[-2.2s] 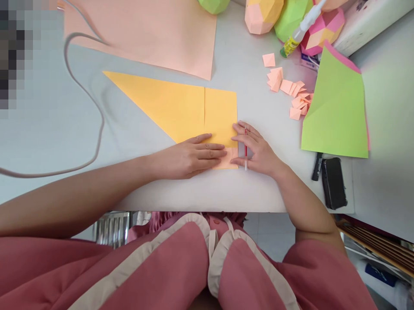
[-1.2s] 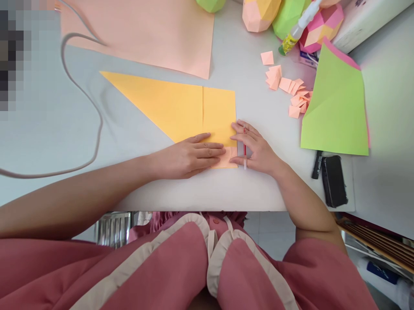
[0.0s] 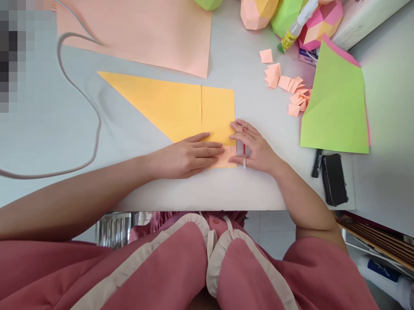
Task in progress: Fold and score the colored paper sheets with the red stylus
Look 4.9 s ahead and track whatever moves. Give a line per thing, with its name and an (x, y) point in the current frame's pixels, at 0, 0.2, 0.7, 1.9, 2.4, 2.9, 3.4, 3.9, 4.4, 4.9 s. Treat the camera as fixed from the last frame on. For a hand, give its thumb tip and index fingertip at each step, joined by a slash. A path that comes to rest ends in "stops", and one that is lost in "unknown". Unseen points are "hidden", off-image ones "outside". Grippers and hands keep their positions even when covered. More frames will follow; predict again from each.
small peach paper rectangle: (225, 157) (225, 157) (225, 157) (222, 156) (220, 154) (219, 152) stops
red stylus: (245, 150) (244, 150) (244, 149) (244, 149) (237, 171) (232, 170) stops
left hand: (209, 166)/(220, 166) (209, 166)/(221, 166) (209, 165)/(220, 165) (203, 166)/(208, 171) stops
right hand: (229, 162)/(227, 140) (229, 161)/(227, 140) (229, 161)/(227, 139) (230, 160)/(229, 141) (219, 172)/(215, 173) (217, 168)/(218, 172) stops

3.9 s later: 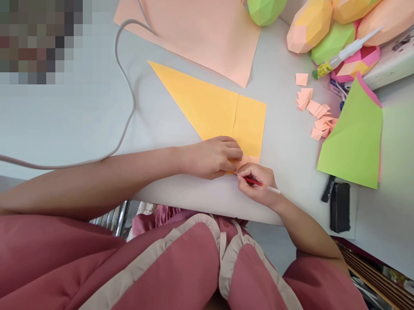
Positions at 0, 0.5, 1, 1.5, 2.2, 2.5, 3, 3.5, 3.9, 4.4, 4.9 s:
yellow paper sheet: (223, 118) (223, 118) (224, 118) (224, 118) (224, 118) (227, 125) (229, 133) (229, 134) (229, 134) (230, 135) (229, 131)
small peach paper rectangle: (246, 162) (246, 161) (247, 162) (247, 162) (245, 167) (248, 169) (254, 173) stops
red stylus: (257, 183) (257, 183) (258, 183) (258, 183) (260, 166) (264, 174) (268, 174) (269, 174) (267, 174) stops
left hand: (234, 169)/(229, 176) (234, 169)/(229, 176) (234, 169)/(229, 177) (234, 170)/(229, 177) (235, 154)/(239, 159) (220, 114)/(222, 95) (221, 116)/(215, 97) (221, 101)/(213, 95) (220, 100)/(211, 101) (231, 128)/(236, 110) (245, 169)/(244, 154)
right hand: (241, 178)/(242, 182) (241, 178)/(242, 183) (241, 178)/(243, 183) (240, 179)/(242, 183) (248, 163)/(244, 150) (251, 166)/(247, 155) (255, 168)/(250, 154) (256, 168)/(251, 153) (256, 168)/(250, 155) stops

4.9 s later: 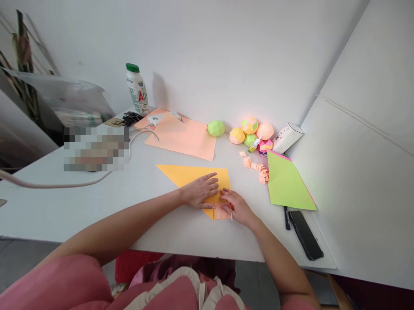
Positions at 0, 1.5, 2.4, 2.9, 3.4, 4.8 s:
yellow paper sheet: (201, 184) (201, 185) (205, 198) (215, 216) (214, 214) (217, 212)
small peach paper rectangle: (222, 212) (221, 210) (216, 200) (199, 193) (193, 191) (194, 191)
red stylus: (231, 209) (230, 212) (224, 196) (210, 192) (210, 195) (206, 199)
left hand: (215, 208)/(214, 198) (209, 214)/(194, 210) (204, 214)/(202, 190) (208, 233)/(207, 205) (199, 231)/(198, 203) (197, 238)/(198, 203)
right hand: (222, 206)/(218, 200) (222, 206)/(217, 199) (217, 196)/(215, 185) (201, 190)/(200, 181) (202, 192)/(199, 188) (202, 196)/(196, 193)

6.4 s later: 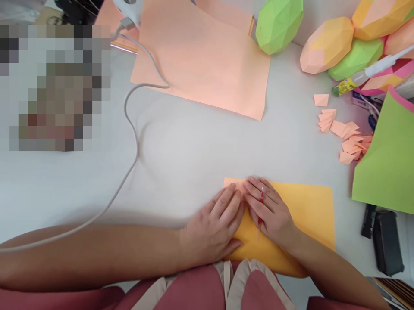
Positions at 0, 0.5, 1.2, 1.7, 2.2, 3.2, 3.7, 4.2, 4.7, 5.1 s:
yellow paper sheet: (277, 226) (276, 225) (276, 231) (276, 236) (277, 237) (277, 234) (277, 235) (278, 234) (279, 231) (278, 229)

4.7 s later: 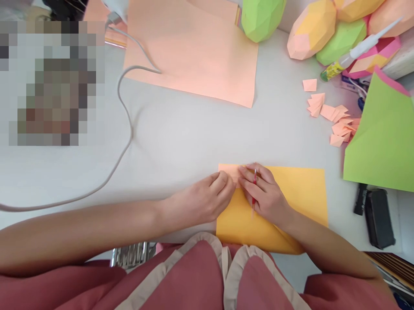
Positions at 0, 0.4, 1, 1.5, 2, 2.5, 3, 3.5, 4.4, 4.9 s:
yellow paper sheet: (272, 208) (271, 207) (269, 205) (269, 205) (269, 204) (269, 204) (269, 206) (272, 218) (264, 207) (264, 199)
small peach paper rectangle: (232, 173) (232, 172) (233, 173) (233, 173) (233, 173) (233, 173) (233, 174) (240, 177) (266, 168) (259, 163)
red stylus: (254, 193) (259, 193) (279, 170) (274, 177) (274, 177) (274, 176) (285, 162) (267, 194) (281, 185) (281, 183)
left hand: (218, 191)/(227, 187) (220, 186)/(234, 185) (214, 191)/(237, 189) (211, 190)/(240, 186) (212, 190)/(239, 187) (214, 190)/(240, 187) (215, 189)/(240, 187) (227, 184)/(240, 180) (258, 196)/(266, 179) (262, 211)/(260, 173)
right hand: (248, 187)/(234, 182) (248, 187)/(239, 185) (265, 159)/(248, 165) (253, 172)/(262, 175) (252, 172)/(262, 174) (252, 172)/(262, 174) (264, 153)/(271, 159) (253, 207)/(249, 186) (275, 179)/(266, 176) (272, 179)/(261, 171)

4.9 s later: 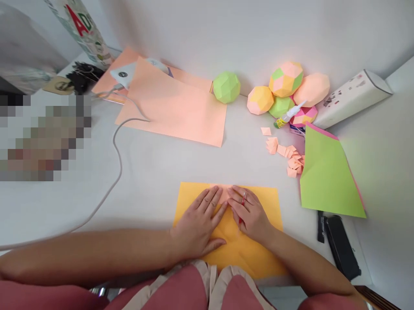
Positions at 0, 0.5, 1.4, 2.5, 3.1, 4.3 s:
red stylus: (242, 211) (241, 212) (241, 210) (241, 210) (258, 190) (251, 193)
right hand: (236, 208)/(224, 200) (237, 208)/(224, 200) (236, 207)/(224, 200) (235, 207)/(226, 201) (251, 190)/(235, 189) (234, 187)/(241, 192)

